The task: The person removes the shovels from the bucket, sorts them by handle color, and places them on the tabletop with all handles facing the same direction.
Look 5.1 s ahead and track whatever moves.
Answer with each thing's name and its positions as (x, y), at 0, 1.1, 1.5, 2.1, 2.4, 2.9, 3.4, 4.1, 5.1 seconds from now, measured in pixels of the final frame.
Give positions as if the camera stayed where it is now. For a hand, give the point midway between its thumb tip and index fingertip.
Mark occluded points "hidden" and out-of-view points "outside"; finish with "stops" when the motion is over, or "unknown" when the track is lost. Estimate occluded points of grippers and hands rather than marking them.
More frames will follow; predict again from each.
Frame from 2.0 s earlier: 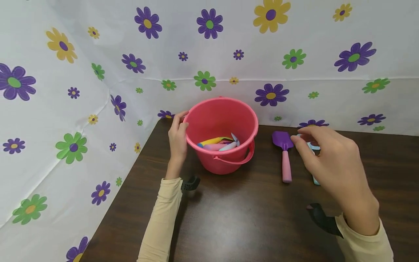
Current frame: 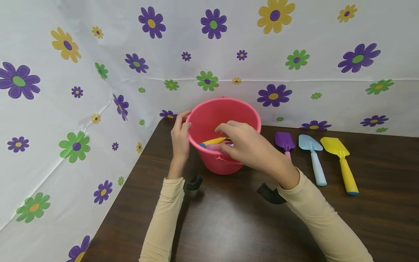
right hand: (216, 143) (212, 149) (213, 152) (215, 151) (216, 150) (225, 138) (230, 129) (227, 127) (235, 130)

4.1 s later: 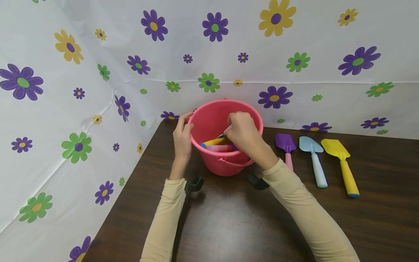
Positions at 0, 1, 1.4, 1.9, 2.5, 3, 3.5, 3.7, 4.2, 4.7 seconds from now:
light blue pointed trowel: (228, 130) (236, 131) (241, 131) (247, 130) (311, 114) (341, 113) (368, 117) (374, 118) (384, 119) hidden
right hand: (228, 129) (236, 132) (242, 131) (256, 128) (327, 114) (365, 114) (396, 114) (402, 113) (411, 119) unknown

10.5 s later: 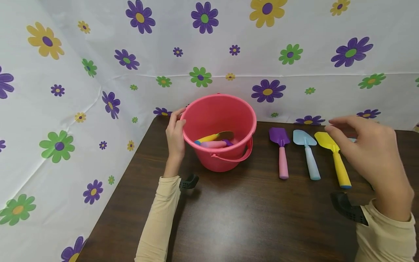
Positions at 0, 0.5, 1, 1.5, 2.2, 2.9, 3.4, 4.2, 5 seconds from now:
purple pointed trowel with pink handle: (219, 144) (219, 144) (219, 144) (219, 144) (219, 144) (219, 144) (209, 145) (211, 131) (231, 139)
right hand: (335, 125) (298, 118) (246, 121) (218, 135) (213, 143) (212, 150) (212, 152) (210, 138) (233, 130)

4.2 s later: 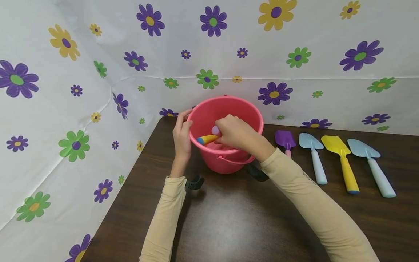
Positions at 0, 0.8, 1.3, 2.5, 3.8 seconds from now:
purple pointed trowel with pink handle: (219, 132) (239, 141) (239, 131) (320, 102) hidden
right hand: (216, 140) (240, 132) (242, 128) (343, 105) unknown

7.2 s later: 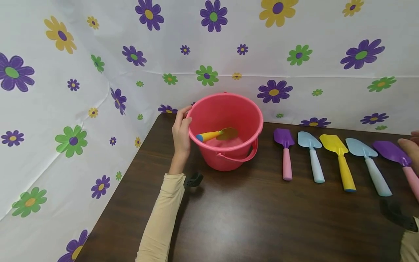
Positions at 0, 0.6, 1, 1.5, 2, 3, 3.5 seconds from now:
yellow trowel with blue handle tip: (218, 134) (218, 134) (218, 134) (218, 134) (207, 136) (228, 129) (239, 126)

